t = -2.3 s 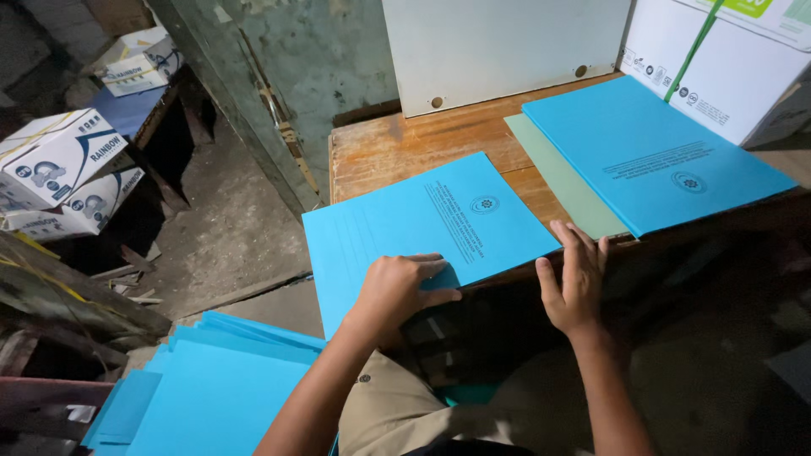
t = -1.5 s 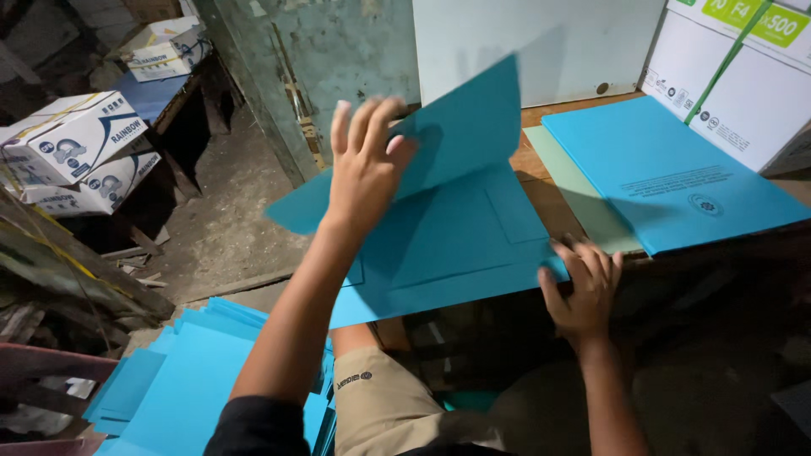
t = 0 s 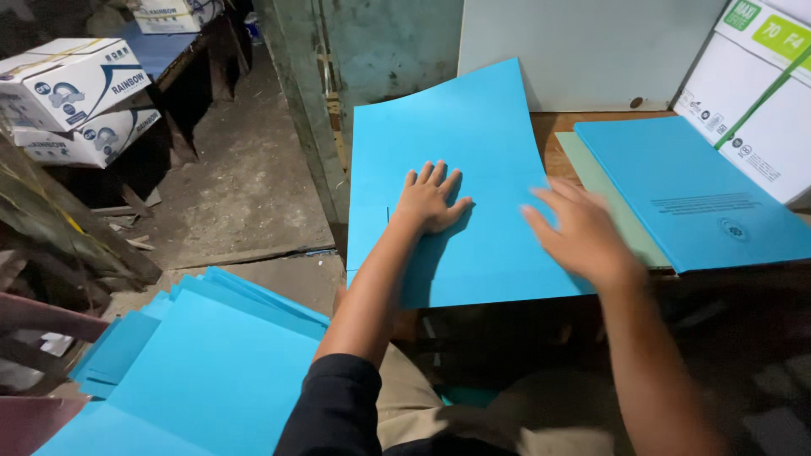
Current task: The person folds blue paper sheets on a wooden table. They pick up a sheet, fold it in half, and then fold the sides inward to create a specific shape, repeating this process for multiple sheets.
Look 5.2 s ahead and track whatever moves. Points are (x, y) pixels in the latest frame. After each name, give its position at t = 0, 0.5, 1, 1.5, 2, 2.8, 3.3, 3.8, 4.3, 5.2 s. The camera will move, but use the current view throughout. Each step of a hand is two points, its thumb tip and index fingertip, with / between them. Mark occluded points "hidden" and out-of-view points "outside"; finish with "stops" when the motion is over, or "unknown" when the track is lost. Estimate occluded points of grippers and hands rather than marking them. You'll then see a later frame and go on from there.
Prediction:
blue paper folder: (456, 184) (455, 191) (453, 190) (456, 190) (450, 189) (484, 186) (433, 216) (435, 231) stops
left hand: (471, 200)/(457, 173) (468, 196)/(456, 171) (434, 187)/(385, 169) (435, 189)/(406, 169) (392, 197)/(376, 180) (392, 199)/(386, 175) (486, 200)/(478, 178) (481, 211)/(468, 186) (481, 209)/(467, 185) (485, 214)/(464, 184)
right hand: (523, 206)/(532, 196) (467, 179)/(478, 167) (479, 176)/(514, 165) (471, 182)/(503, 166) (481, 183)/(504, 169) (528, 185)/(548, 169) (487, 220)/(492, 187) (532, 219)/(524, 204) (573, 228)/(545, 213) (590, 305)/(592, 291)

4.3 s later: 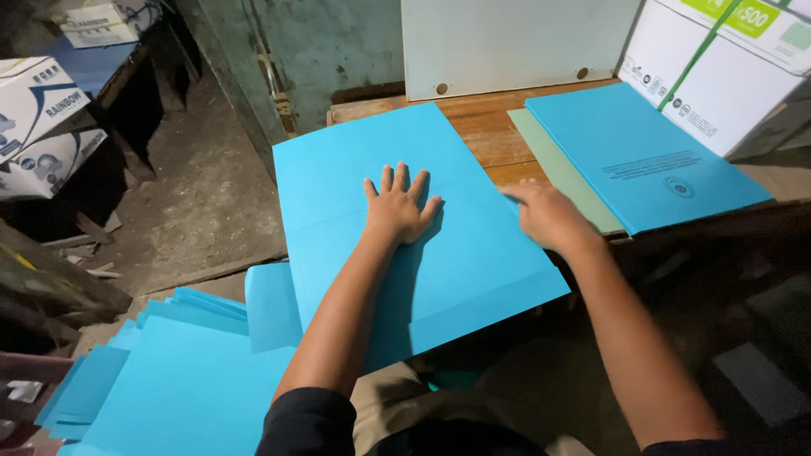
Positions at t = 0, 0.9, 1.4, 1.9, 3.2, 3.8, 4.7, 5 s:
blue paper folder: (399, 222) (398, 226) (387, 241) (385, 250) (372, 250) (394, 244) (393, 238) (385, 235)
left hand: (438, 197)/(424, 174) (443, 202)/(421, 173) (420, 201)/(391, 181) (373, 186)/(374, 170) (447, 216)/(476, 199) (475, 185)/(469, 162) (510, 245)/(492, 196) (509, 246)/(493, 198)
right hand: (529, 205)/(503, 193) (550, 278)/(552, 264) (533, 275)/(559, 238) (464, 261)/(489, 232) (490, 225)/(479, 210) (495, 234)/(484, 219) (506, 299)/(530, 263) (517, 315)/(541, 275)

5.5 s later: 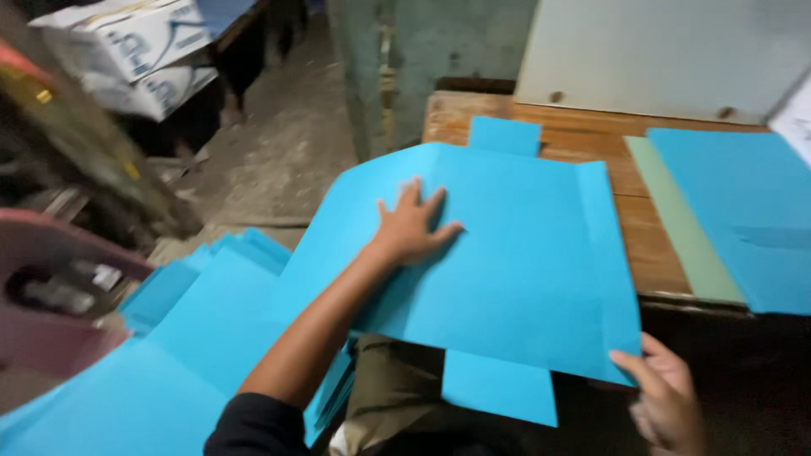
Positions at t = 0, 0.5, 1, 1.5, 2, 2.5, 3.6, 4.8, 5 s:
blue paper folder: (463, 253) (476, 249) (216, 290) (151, 404) (171, 389) (249, 335) stops
blue paper folder: (748, 215) (748, 215) (748, 215) (748, 215) (748, 215) (748, 215) (546, 196) (544, 195) (538, 203)
left hand: (460, 226)/(442, 189) (376, 248)/(376, 276) (99, 363)/(77, 346) outside outside (257, 266)/(232, 239) (534, 258)/(517, 197) (540, 272)/(522, 235) (535, 276)/(507, 256)
right hand: (614, 352)/(609, 335) (621, 291)/(646, 267) (426, 220)/(442, 187) (291, 292)/(297, 271) (316, 294)/(316, 279) (331, 223)/(335, 194) (589, 265)/(580, 246) (691, 121)/(700, 123) (596, 143)/(608, 149)

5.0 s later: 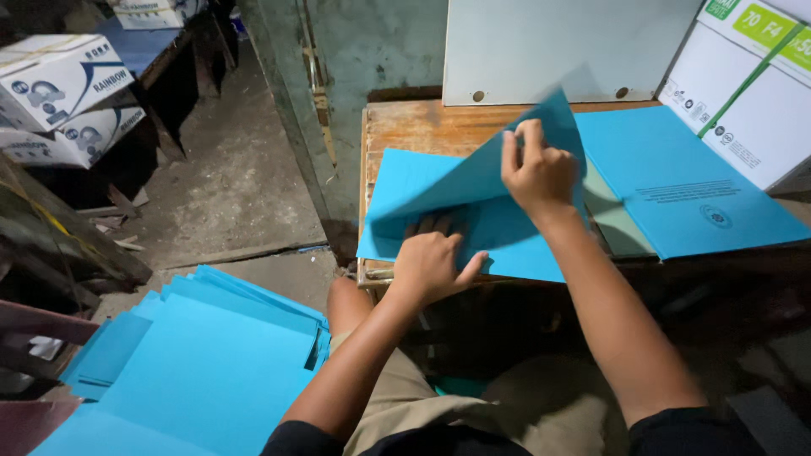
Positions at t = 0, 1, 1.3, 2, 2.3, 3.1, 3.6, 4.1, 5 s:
blue paper folder: (475, 196) (477, 179) (484, 190) (486, 189) (485, 186) (478, 191) (477, 189) (472, 187) (469, 184)
left hand: (481, 262)/(454, 249) (493, 270)/(470, 243) (476, 203)/(449, 175) (470, 198)/(446, 174) (468, 196)/(444, 172) (443, 194)/(416, 173) (441, 193)/(415, 172) (435, 196)/(416, 173) (419, 198)/(414, 175)
right hand: (508, 134)/(519, 137) (442, 187)/(456, 161) (455, 203)/(456, 163) (534, 192)/(534, 181) (548, 197)/(536, 184) (590, 220)/(578, 221) (608, 256)/(588, 249) (453, 195)/(463, 178) (457, 193)/(469, 174)

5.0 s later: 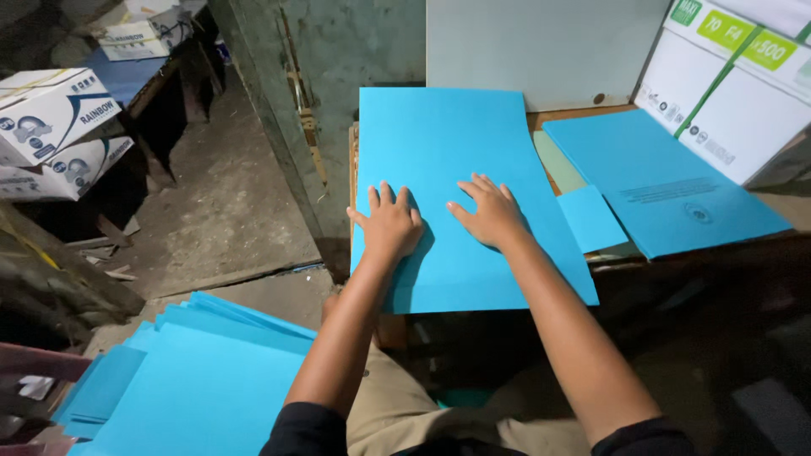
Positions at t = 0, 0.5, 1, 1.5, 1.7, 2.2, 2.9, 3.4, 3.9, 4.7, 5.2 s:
left hand: (412, 212)/(405, 190) (378, 223)/(383, 224) (365, 221)/(370, 195) (397, 251)/(363, 228) (402, 243)/(363, 223) (435, 255)/(410, 220) (457, 223)/(442, 194) (442, 199)/(431, 179) (456, 233)/(440, 204) (393, 185)/(357, 160) (383, 202)/(345, 167)
right hand: (448, 205)/(459, 186) (449, 207)/(460, 188) (450, 206)/(461, 188) (447, 205)/(459, 187) (449, 204)/(461, 186) (448, 203)/(460, 182) (512, 268)/(517, 243) (497, 291)/(498, 269) (501, 298)/(504, 288) (516, 299)/(521, 304) (541, 329)/(537, 334)

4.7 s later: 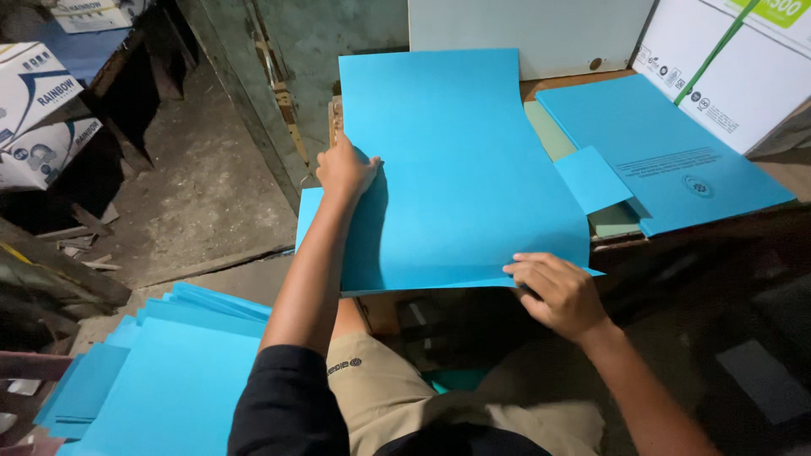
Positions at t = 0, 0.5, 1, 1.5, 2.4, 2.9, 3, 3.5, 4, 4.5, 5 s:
blue paper folder: (450, 167) (450, 189) (448, 138) (468, 141) (432, 134) (434, 139) (435, 138) (439, 137) (432, 139) stops
left hand: (379, 162)/(339, 135) (368, 182)/(325, 144) (348, 129)/(331, 103) (458, 148)/(388, 86) (460, 232)/(447, 195) (448, 260)/(445, 220) (448, 259)/(445, 219) (467, 264)/(474, 234) (539, 265)/(514, 223) (434, 298)/(409, 257) (431, 294)/(410, 258)
right hand: (512, 281)/(518, 286) (539, 311)/(534, 317) (533, 262)/(509, 246) (500, 224)/(497, 216) (507, 238)/(504, 224) (445, 271)/(452, 228) (467, 269)/(475, 227) (555, 225)/(575, 200) (561, 226)/(578, 196) (565, 226)/(577, 201) (568, 229)/(567, 213)

